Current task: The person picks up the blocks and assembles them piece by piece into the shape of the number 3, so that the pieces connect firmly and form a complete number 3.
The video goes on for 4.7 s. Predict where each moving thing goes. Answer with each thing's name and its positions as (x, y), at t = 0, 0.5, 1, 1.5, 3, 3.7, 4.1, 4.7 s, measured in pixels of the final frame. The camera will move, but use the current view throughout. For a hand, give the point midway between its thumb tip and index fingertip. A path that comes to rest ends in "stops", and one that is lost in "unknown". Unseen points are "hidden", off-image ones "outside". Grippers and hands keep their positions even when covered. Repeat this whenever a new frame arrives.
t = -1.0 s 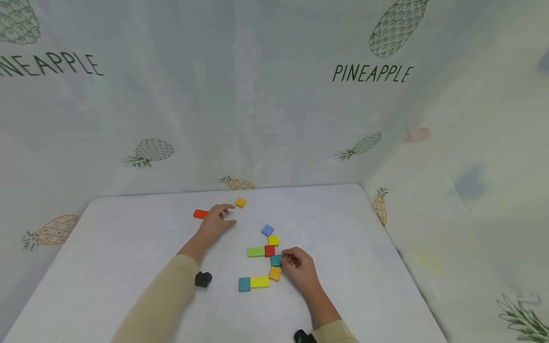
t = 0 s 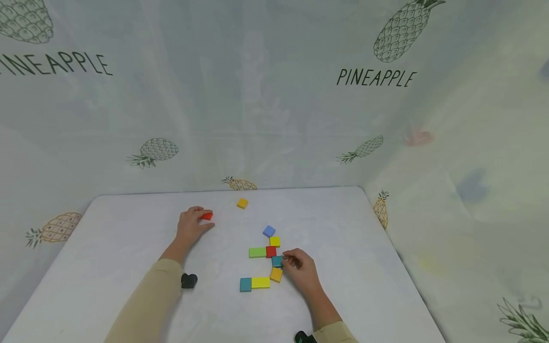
red-orange rectangular block: (206, 216) (204, 218) (204, 218) (204, 220) (249, 228) (254, 230) stops
left hand: (209, 220) (206, 220) (198, 221) (197, 223) (245, 232) stops

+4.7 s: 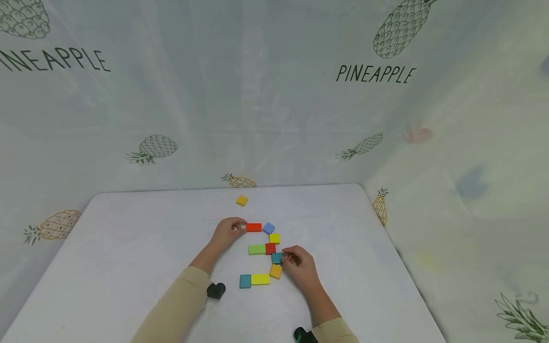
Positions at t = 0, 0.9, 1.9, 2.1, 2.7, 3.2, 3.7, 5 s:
left hand: (247, 230) (249, 229) (249, 228) (249, 228) (249, 228) (242, 219) (239, 209) (241, 208)

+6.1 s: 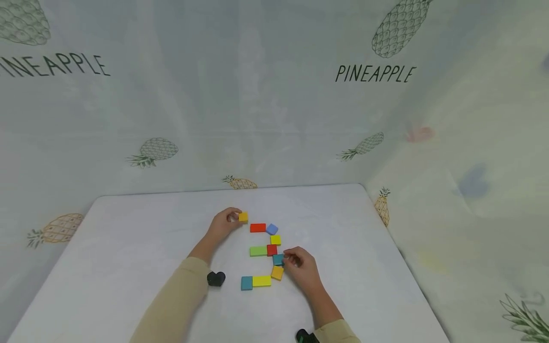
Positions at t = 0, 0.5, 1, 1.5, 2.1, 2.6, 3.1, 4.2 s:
left hand: (241, 220) (240, 227) (241, 229) (239, 229) (241, 229) (242, 230) (242, 230) (238, 236)

